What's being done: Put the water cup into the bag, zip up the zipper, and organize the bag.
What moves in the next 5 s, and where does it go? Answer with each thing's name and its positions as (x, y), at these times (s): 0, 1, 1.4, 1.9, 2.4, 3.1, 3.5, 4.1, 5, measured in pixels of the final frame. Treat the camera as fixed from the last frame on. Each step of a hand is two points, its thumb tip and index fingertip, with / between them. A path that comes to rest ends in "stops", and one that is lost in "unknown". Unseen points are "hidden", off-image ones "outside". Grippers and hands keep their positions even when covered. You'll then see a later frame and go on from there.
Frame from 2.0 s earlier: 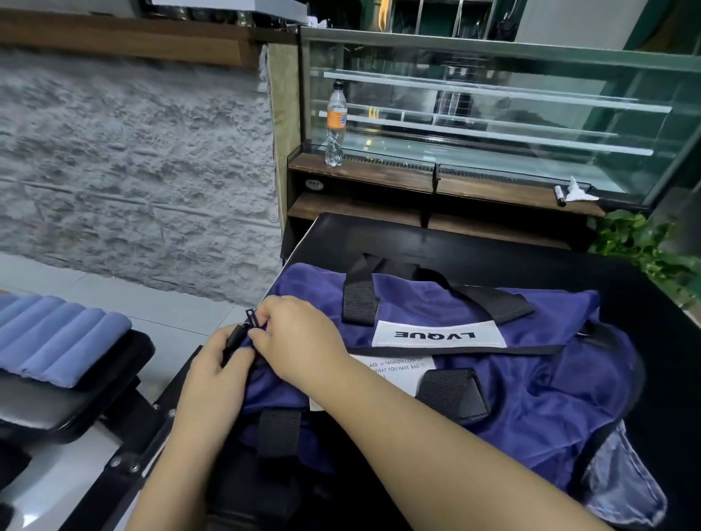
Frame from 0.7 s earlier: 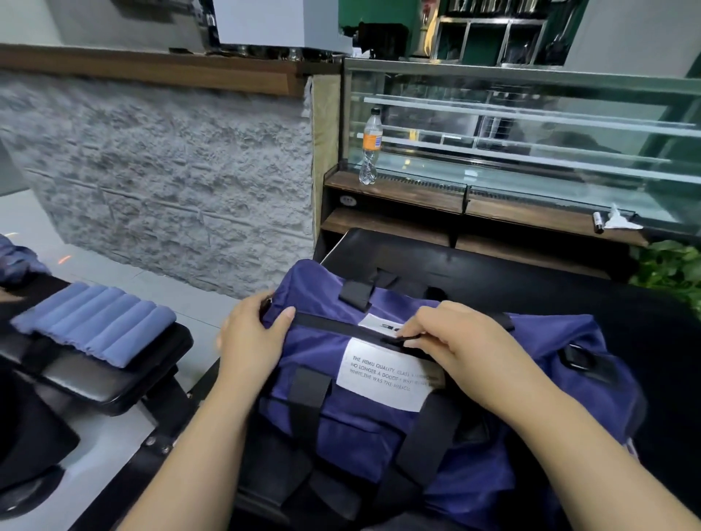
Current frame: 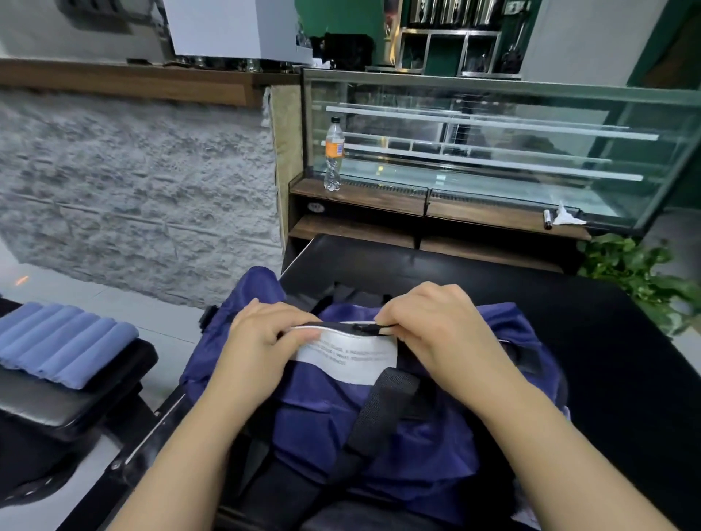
purple duffel bag: (378, 389) (367, 384) (348, 378) (354, 380) (376, 378) (344, 373) (351, 369) (358, 372) (384, 397)
left hand: (320, 325)/(327, 324) (462, 348)/(492, 317) (555, 380)/(564, 349) (503, 361)/(556, 357) (551, 392)/(562, 355) (555, 382)/(519, 375) (553, 371)/(520, 374) (555, 366)/(545, 311) (511, 333)/(509, 335)
right hand: (394, 321)/(385, 333) (541, 361)/(547, 360) (576, 446)/(581, 430) (581, 463)/(593, 467) (523, 409)/(514, 373) (489, 381)/(475, 383) (512, 362)/(513, 377) (549, 329)/(543, 348) (571, 363)/(556, 373)

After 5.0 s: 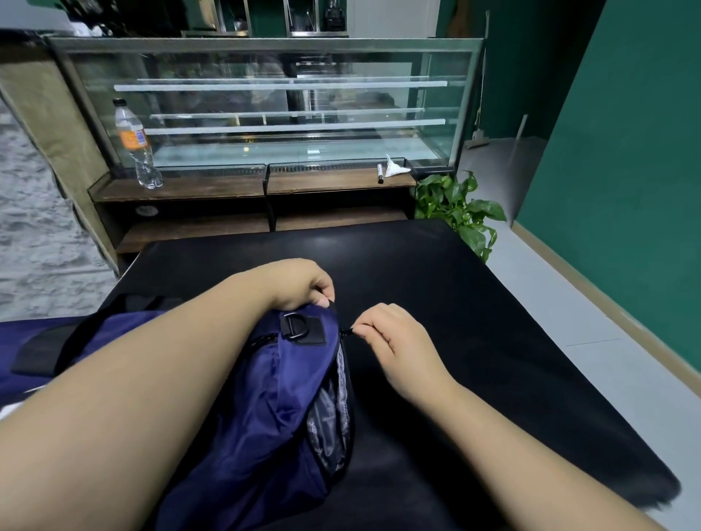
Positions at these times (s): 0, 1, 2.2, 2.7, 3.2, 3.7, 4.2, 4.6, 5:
purple duffel bag: (186, 427) (154, 423) (158, 429) (335, 425) (370, 466) (378, 428) outside outside (379, 455)
left hand: (326, 303)/(327, 304) (345, 349)/(351, 358) (77, 434)/(30, 384) (139, 500)/(146, 510) (210, 518)/(213, 486) (167, 481)/(177, 489) outside outside outside
right hand: (356, 322)/(353, 333) (368, 391)/(362, 385) (362, 338)/(365, 367) (530, 333)/(533, 366) (453, 481)/(502, 420) outside/(217, 520) outside (423, 521)/outside (499, 464)/(520, 441)

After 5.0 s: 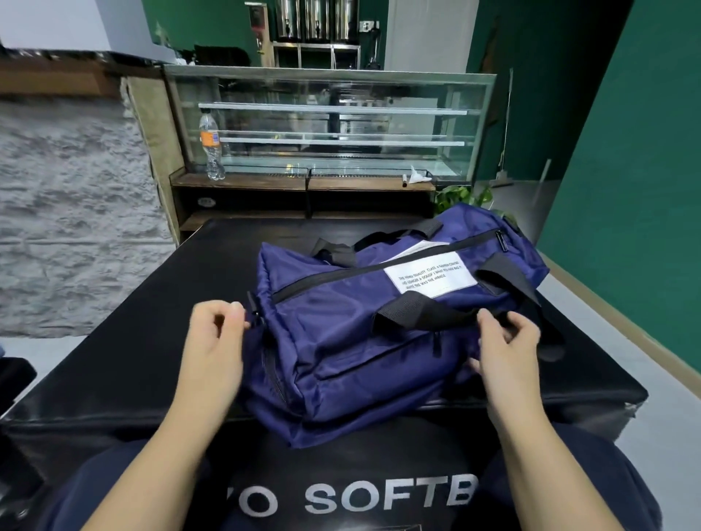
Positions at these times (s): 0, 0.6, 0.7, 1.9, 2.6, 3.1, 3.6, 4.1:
purple duffel bag: (389, 317) (361, 308) (350, 308) (341, 315) (341, 317) (325, 309) (332, 308) (334, 307)
left hand: (240, 303)/(243, 312) (301, 314)/(299, 309) (313, 314)/(301, 318) (313, 380)/(312, 387) (305, 383)/(292, 396) (421, 423)/(423, 406) (314, 334)/(335, 322) (207, 248)/(201, 253)
right hand: (476, 309)/(497, 311) (389, 254)/(397, 247) (371, 256)/(371, 251) (329, 389)/(346, 389) (447, 372)/(446, 385) (394, 345)/(401, 333) (431, 310)/(457, 279) (374, 294)/(396, 239)

